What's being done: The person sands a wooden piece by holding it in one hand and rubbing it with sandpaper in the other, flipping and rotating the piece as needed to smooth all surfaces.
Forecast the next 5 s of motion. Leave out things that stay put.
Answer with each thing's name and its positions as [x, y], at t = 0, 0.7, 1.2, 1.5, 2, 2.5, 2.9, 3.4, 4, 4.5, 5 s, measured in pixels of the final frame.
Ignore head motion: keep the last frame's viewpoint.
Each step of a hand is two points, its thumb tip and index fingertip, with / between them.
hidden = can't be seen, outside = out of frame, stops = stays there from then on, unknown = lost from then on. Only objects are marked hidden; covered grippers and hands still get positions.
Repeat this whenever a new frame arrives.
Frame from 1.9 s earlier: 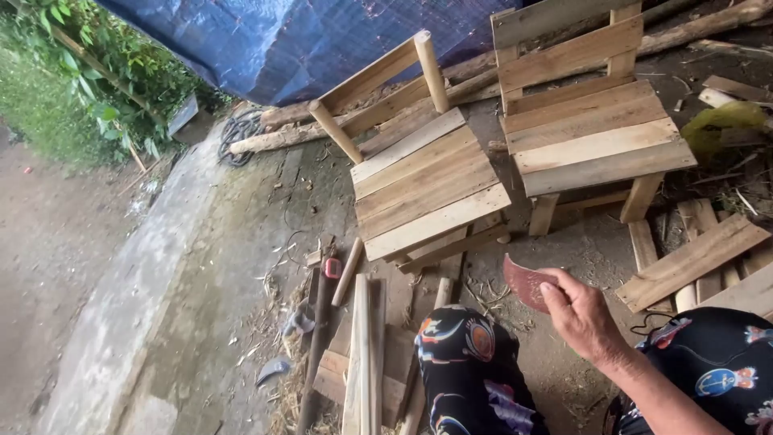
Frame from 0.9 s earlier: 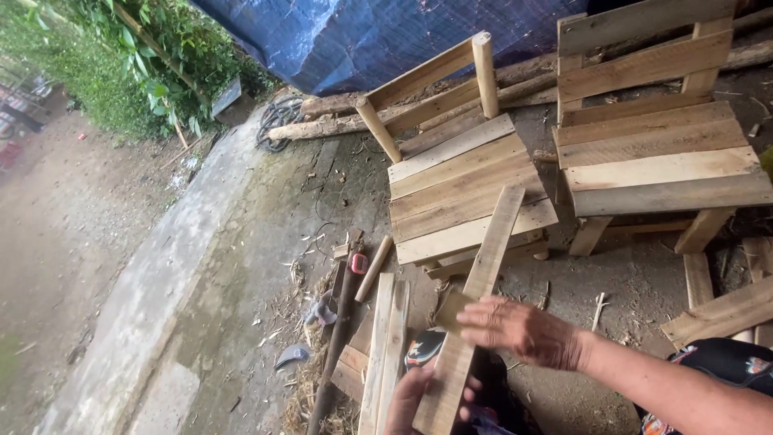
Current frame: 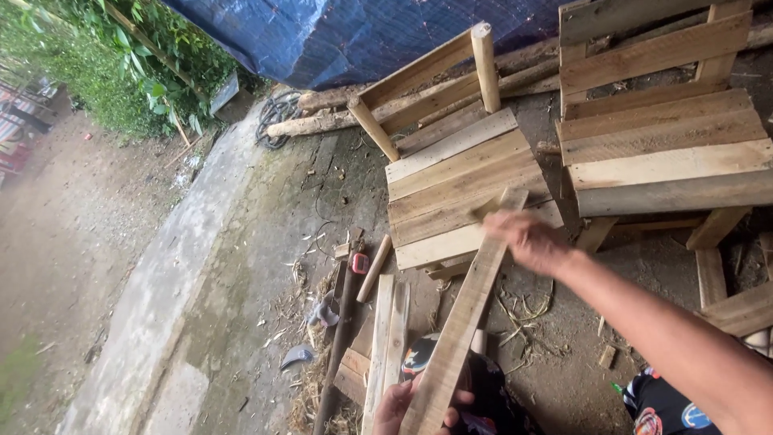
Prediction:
reddish-brown sandpaper sheet: [488, 213] [535, 177] [503, 198] [473, 237] [396, 313] [410, 295] [506, 193] [492, 186] [487, 180] [431, 240] [438, 231]
long narrow wooden slat: [466, 312] [496, 270] [479, 289] [466, 297] [442, 267] [457, 274] [457, 280] [455, 274] [442, 270] [438, 268] [436, 268]
left hand: [411, 388]/[449, 362] [465, 397]/[463, 349] [460, 407]/[428, 354] [440, 403]/[420, 372] [376, 359]/[351, 332] [408, 365]/[353, 320] [411, 366]/[361, 322] [407, 364]/[359, 321] [382, 357]/[346, 318] [373, 350]/[356, 332] [389, 345]/[358, 326]
right hand: [501, 231]/[474, 225] [535, 188]/[524, 187] [501, 217]/[481, 209] [481, 248]/[474, 244] [435, 323]/[406, 326] [449, 312]/[417, 310] [499, 205]/[488, 210] [495, 198]/[479, 197] [490, 193]/[479, 195] [452, 253]/[434, 247] [461, 251]/[443, 247]

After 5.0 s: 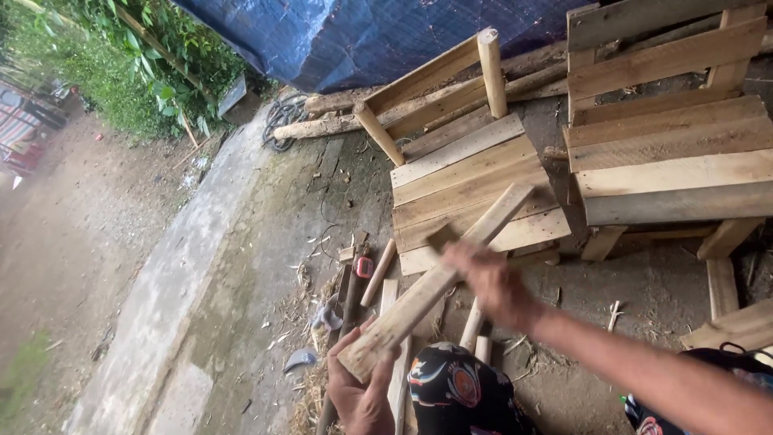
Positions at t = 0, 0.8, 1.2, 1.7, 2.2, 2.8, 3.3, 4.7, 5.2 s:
reddish-brown sandpaper sheet: [444, 240] [420, 274] [488, 194] [505, 173] [463, 196] [396, 275] [448, 216] [511, 177] [401, 264]
long narrow wooden slat: [441, 278] [435, 273] [435, 271] [435, 268] [427, 271] [432, 272] [431, 279] [425, 268] [427, 263]
left hand: [391, 357]/[360, 335] [372, 346]/[371, 347] [372, 346]/[374, 349] [363, 349]/[364, 348] [348, 346]/[351, 346] [363, 348]/[365, 335] [363, 357]/[375, 348] [382, 358]/[350, 331] [384, 344]/[351, 322]
right hand: [467, 261]/[449, 256] [456, 295]/[427, 290] [499, 217]/[481, 211] [515, 188]/[500, 185] [479, 206]/[462, 208] [429, 299]/[402, 292] [471, 229]/[449, 229] [518, 190]/[506, 186] [450, 284]/[413, 281]

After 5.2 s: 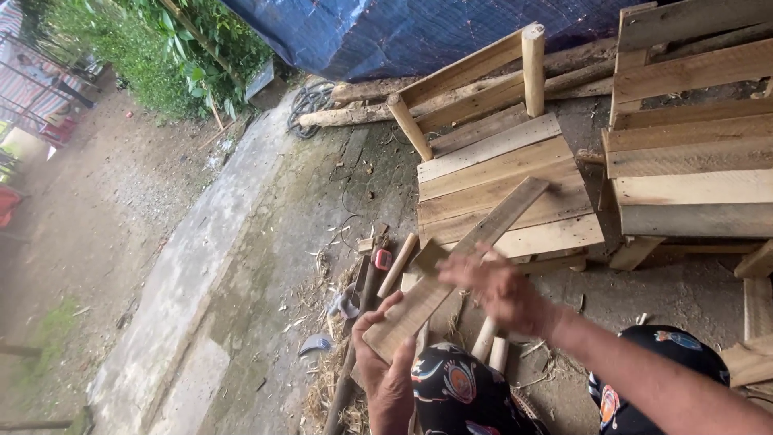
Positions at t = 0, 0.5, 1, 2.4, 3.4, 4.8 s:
reddish-brown sandpaper sheet: [432, 260] [536, 179] [437, 265] [501, 184] [505, 195] [517, 179]
long narrow wooden slat: [461, 261] [457, 269] [458, 265] [444, 262] [458, 279] [463, 285]
left hand: [414, 340]/[380, 315] [418, 350]/[382, 322] [418, 346]/[377, 316] [373, 336]/[366, 330] [423, 366]/[394, 347] [430, 389]/[420, 366]
right hand: [481, 283]/[444, 279] [540, 191]/[531, 188] [470, 294]/[445, 285] [511, 200]/[499, 196] [520, 207]/[503, 205] [522, 191]/[522, 190]

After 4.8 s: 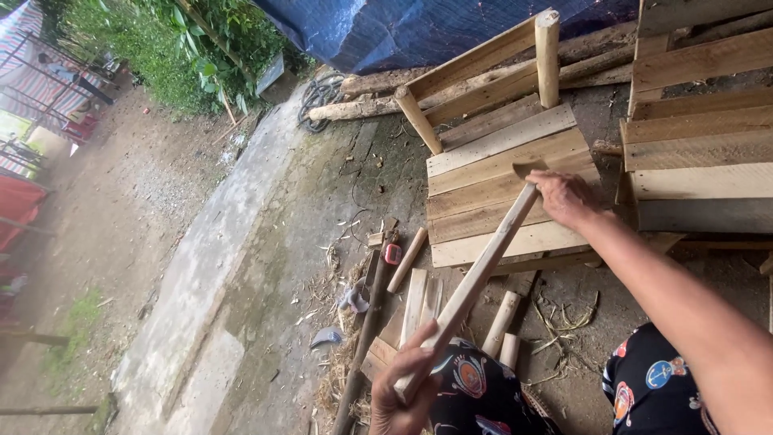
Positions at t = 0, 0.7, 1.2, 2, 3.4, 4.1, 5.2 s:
reddish-brown sandpaper sheet: [530, 170] [532, 185] [536, 211] [510, 242] [489, 252] [530, 178] [500, 219]
long narrow wooden slat: [476, 280] [480, 292] [459, 293] [585, 258] [474, 285] [469, 276] [466, 274]
left hand: [441, 385]/[432, 363] [439, 376]/[436, 364] [426, 356]/[410, 341] [617, 345]/[569, 226] [450, 383]/[406, 332] [431, 357]/[404, 337] [430, 352]/[401, 335]
right hand: [536, 183]/[536, 182] [544, 193]/[532, 197] [563, 233]/[545, 216] [533, 292]/[534, 256] [506, 277]/[485, 261] [531, 191]/[523, 187] [514, 228]/[501, 231]

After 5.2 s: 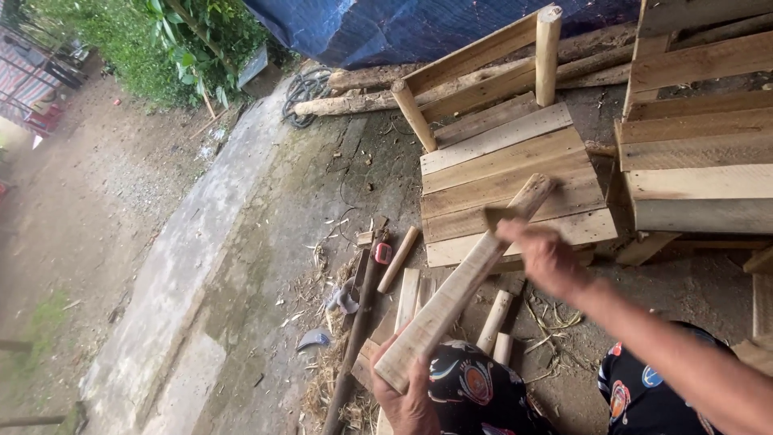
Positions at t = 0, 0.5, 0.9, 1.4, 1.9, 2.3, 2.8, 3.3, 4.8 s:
reddish-brown sandpaper sheet: [500, 220] [525, 191] [529, 195] [481, 247] [548, 178] [452, 314] [544, 211] [509, 197] [513, 185]
long narrow wooden slat: [466, 277] [466, 272] [466, 274] [466, 275] [472, 282] [474, 275] [463, 267] [459, 264] [457, 264]
left hand: [430, 357]/[399, 340] [424, 358]/[398, 339] [430, 373]/[395, 334] [417, 364]/[393, 338] [435, 385]/[406, 348] [424, 374]/[401, 344] [363, 359]/[378, 344] stops
right hand: [514, 229]/[501, 232] [539, 198]/[530, 198] [539, 207]/[526, 210] [506, 271]/[479, 260] [553, 191]/[543, 190] [476, 332]/[458, 322] [558, 234]/[552, 238] [518, 211]/[505, 206] [521, 195]/[504, 194]

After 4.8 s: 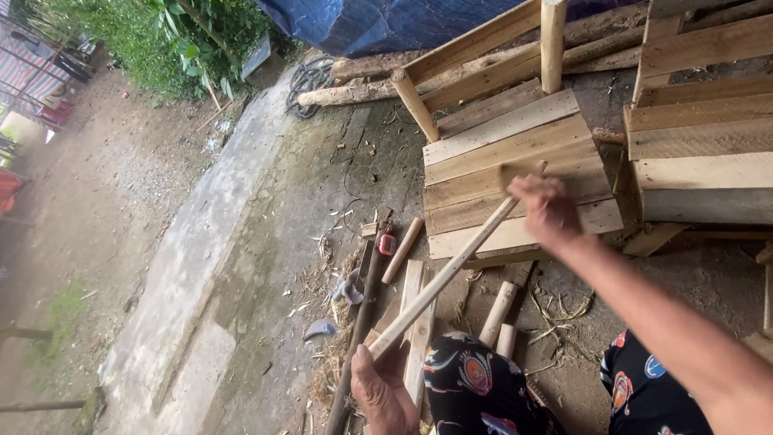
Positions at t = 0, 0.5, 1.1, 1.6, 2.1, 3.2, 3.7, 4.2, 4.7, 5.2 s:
reddish-brown sandpaper sheet: [517, 179] [433, 280] [433, 307] [457, 270] [520, 190] [558, 175] [574, 155] [570, 153] [518, 216] [560, 191]
long narrow wooden slat: [459, 259] [467, 264] [475, 269] [477, 278] [479, 283] [496, 280] [504, 277] [501, 275] [504, 274] [499, 286]
left hand: [360, 352]/[377, 341] [381, 355]/[384, 338] [425, 372]/[400, 347] [437, 379]/[407, 342] [446, 396]/[417, 348] [446, 383]/[436, 345] [451, 379]/[438, 346] [450, 379]/[434, 343] [450, 380]/[424, 337] [453, 385]/[417, 339]
right hand: [526, 189]/[508, 188] [464, 297]/[432, 292] [485, 316]/[445, 314] [499, 279]/[468, 281] [531, 203]/[517, 204] [567, 184]/[558, 187] [590, 170]/[572, 166] [575, 170]/[563, 169] [543, 229]/[522, 232] [567, 204]/[554, 209]

